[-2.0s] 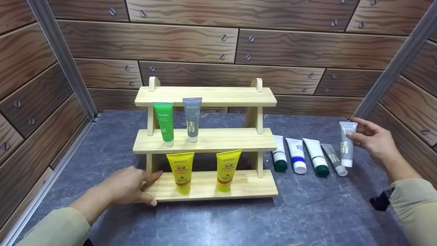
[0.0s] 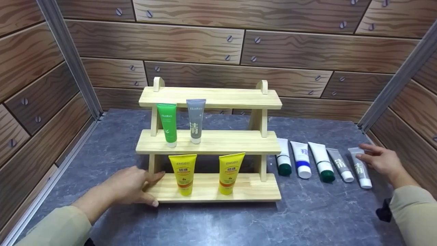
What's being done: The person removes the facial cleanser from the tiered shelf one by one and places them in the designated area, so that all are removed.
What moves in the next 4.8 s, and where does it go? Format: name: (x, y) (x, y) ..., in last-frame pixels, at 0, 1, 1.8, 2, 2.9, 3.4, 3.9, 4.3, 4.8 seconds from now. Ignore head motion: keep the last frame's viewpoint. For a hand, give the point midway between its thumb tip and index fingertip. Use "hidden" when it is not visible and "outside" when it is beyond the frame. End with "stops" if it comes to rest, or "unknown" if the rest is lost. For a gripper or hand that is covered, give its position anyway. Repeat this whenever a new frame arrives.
right hand: (354, 153) (352, 154) (353, 156) (355, 157) (360, 156) (350, 133) (310, 118) (262, 119) (224, 117)

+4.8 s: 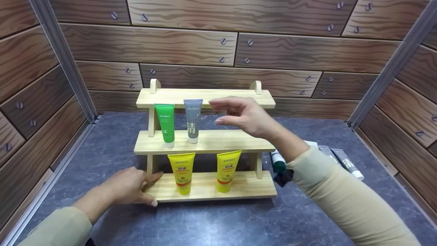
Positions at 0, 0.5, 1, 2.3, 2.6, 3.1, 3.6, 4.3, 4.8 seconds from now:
gray cleanser tube with white cap: (193, 121) (193, 121) (193, 121) (257, 116) (279, 120) (298, 139) (300, 157) (298, 179) (295, 188)
right hand: (220, 117) (201, 111) (197, 112) (266, 102) (288, 106) (306, 123) (305, 140) (301, 161) (298, 169)

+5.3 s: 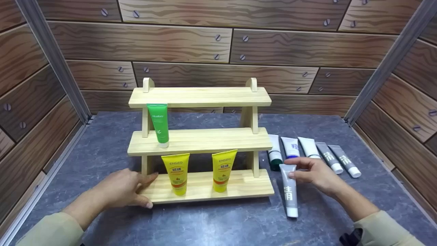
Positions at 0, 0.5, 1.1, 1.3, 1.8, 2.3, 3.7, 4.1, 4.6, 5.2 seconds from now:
gray cleanser tube with white cap: (290, 190) (288, 192) (286, 196) (285, 197) stops
right hand: (291, 171) (289, 173) (285, 177) (284, 178) (284, 179) (283, 179) (283, 181) (284, 181) (287, 180) (291, 176)

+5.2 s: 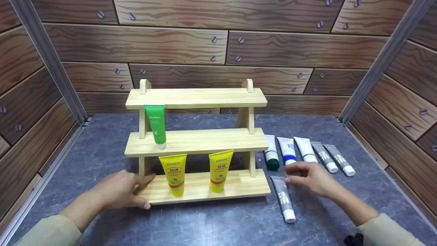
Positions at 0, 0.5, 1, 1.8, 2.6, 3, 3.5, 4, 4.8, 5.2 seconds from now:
green cleanser tube: (157, 126) (157, 126) (157, 126) (157, 126) (161, 127) (178, 122) (210, 114) (246, 115) (282, 136) (289, 146)
right hand: (288, 176) (281, 155) (244, 121) (162, 108) (160, 116) (179, 109) (215, 102) (252, 102) (286, 121) (292, 130)

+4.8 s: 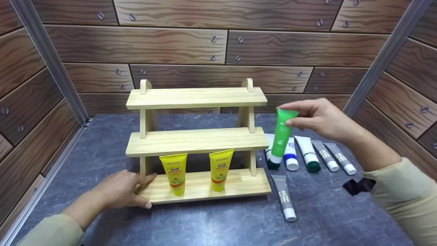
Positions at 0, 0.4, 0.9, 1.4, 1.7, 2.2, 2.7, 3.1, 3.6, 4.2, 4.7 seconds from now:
green cleanser tube: (282, 135) (290, 145) (297, 160) (301, 174) (303, 180) (305, 188) (306, 193) (305, 196) (303, 198) stops
right hand: (286, 120) (293, 129) (296, 143) (301, 156) (303, 161) (303, 168) (303, 174) (302, 176) (299, 179) stops

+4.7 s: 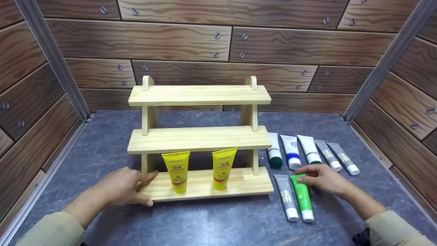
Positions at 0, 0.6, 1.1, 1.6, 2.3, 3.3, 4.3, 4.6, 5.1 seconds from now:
right hand: (299, 178) (300, 178) (303, 178) (307, 177) (306, 169) (274, 156) (226, 159) (225, 159) (228, 158)

